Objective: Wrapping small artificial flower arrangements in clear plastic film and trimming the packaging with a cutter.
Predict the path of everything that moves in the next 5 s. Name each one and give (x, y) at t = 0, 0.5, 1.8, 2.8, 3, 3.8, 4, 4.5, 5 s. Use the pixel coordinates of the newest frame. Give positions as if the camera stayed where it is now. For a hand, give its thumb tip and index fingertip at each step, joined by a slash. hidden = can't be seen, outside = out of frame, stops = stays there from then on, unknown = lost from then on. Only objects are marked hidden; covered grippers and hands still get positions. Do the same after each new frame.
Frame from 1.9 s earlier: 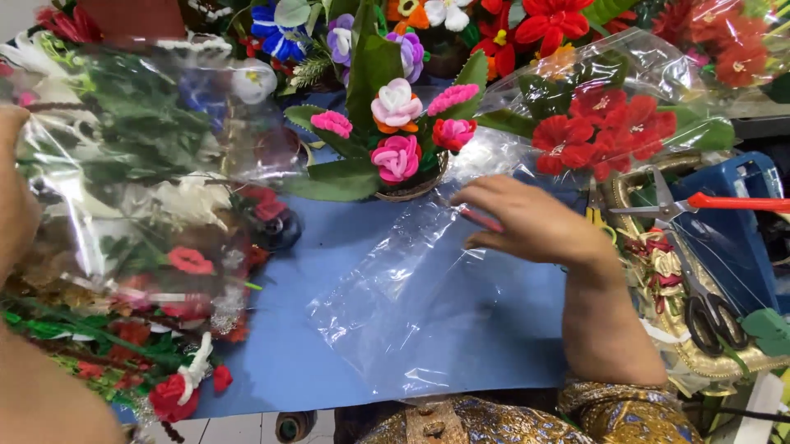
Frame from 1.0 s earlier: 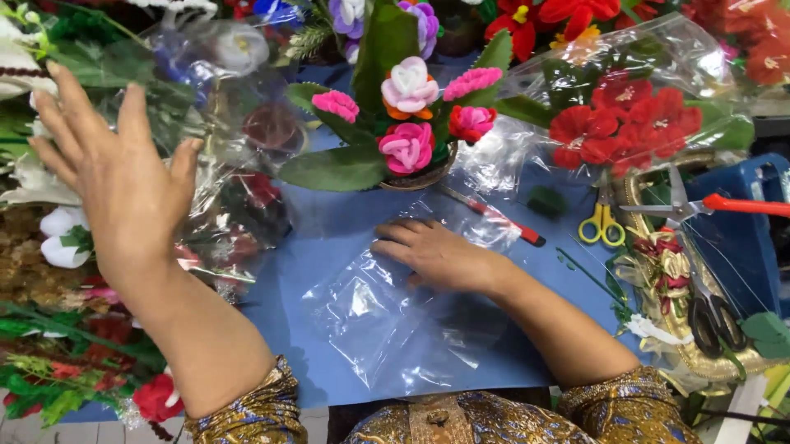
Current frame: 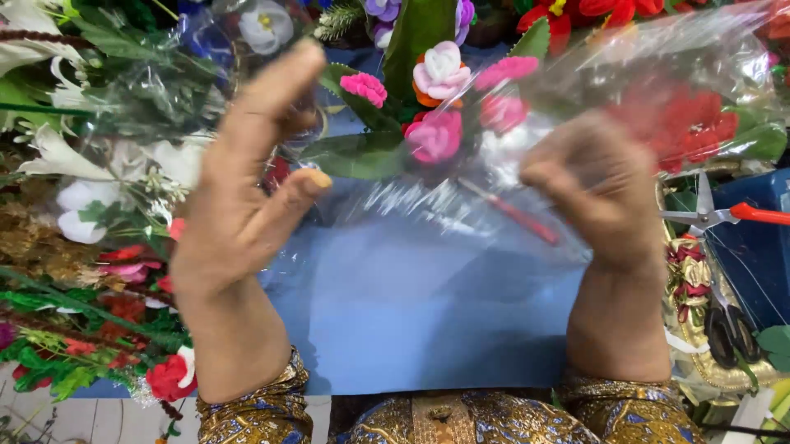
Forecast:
small clear plastic sheet: (543, 148) (590, 104) (526, 107) (500, 254) (536, 228) (520, 241) (498, 226) (533, 242) (544, 208)
left hand: (326, 174)/(309, 64) (482, 238)/(480, 139) (383, 137)/(396, 111) (415, 272)/(448, 220) (428, 212)/(455, 206) (391, 181)/(436, 176) (378, 172)/(427, 168) (457, 238)/(481, 207) (495, 253)/(499, 203)
right hand: (530, 175)/(541, 164) (602, 115)/(630, 117) (627, 131)/(641, 119) (567, 219)/(562, 218) (708, 140)/(582, 125) (547, 185)/(527, 171) (560, 168)/(536, 183) (577, 226)/(584, 151) (586, 215)/(575, 193)

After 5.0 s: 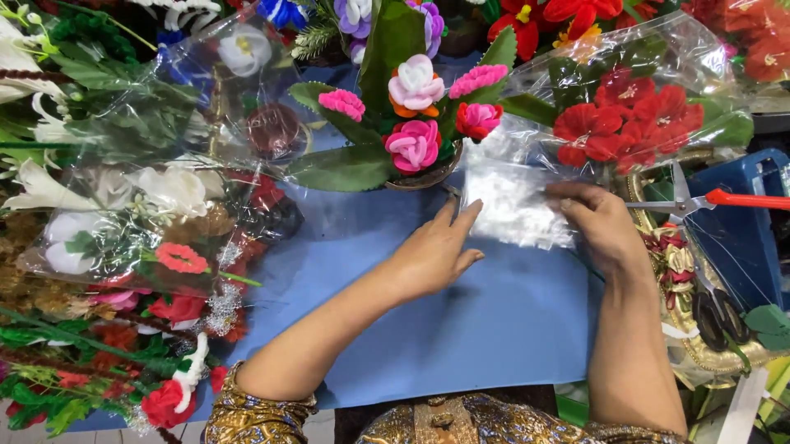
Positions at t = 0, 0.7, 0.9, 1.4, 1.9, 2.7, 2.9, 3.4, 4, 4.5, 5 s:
large clear plastic sheet: (167, 158) (167, 158) (167, 158) (167, 158) (167, 158) (167, 158) (167, 158) (167, 158) (146, 237) (102, 229) (71, 223)
small clear plastic sheet: (518, 205) (500, 156) stops
small potted pink and white flower arrangement: (416, 127) (416, 127) (416, 127) (416, 127) (416, 127) (416, 127) (416, 127) (412, 126) (393, 156) (384, 174) (389, 177)
left hand: (477, 252)/(477, 203) (492, 239)/(482, 187) (489, 233)/(473, 179) (517, 253)/(520, 214) (510, 254)/(521, 223) (486, 250)/(495, 225) (455, 256)/(462, 240) (299, 261)/(290, 222) (9, 247)/(3, 224) unknown
right hand: (564, 207)/(552, 186) (509, 197)/(529, 166) (530, 219)/(529, 208) (301, 354)/(292, 333) (301, 360)/(292, 329) (346, 347)/(334, 329) (397, 266)/(390, 258) (441, 198)/(438, 165) (431, 213)/(429, 196) (411, 224)/(418, 213) (469, 209)/(475, 195)

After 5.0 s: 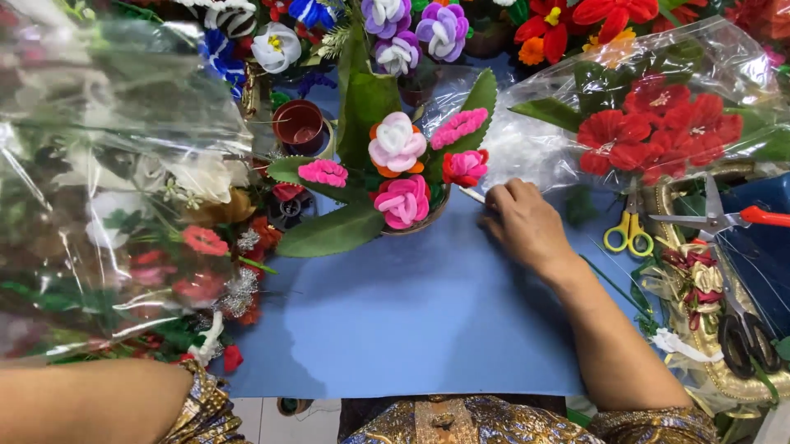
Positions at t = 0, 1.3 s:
large clear plastic sheet: (117, 203) (285, 126)
right hand: (486, 216)/(492, 203) outside/(680, 3)

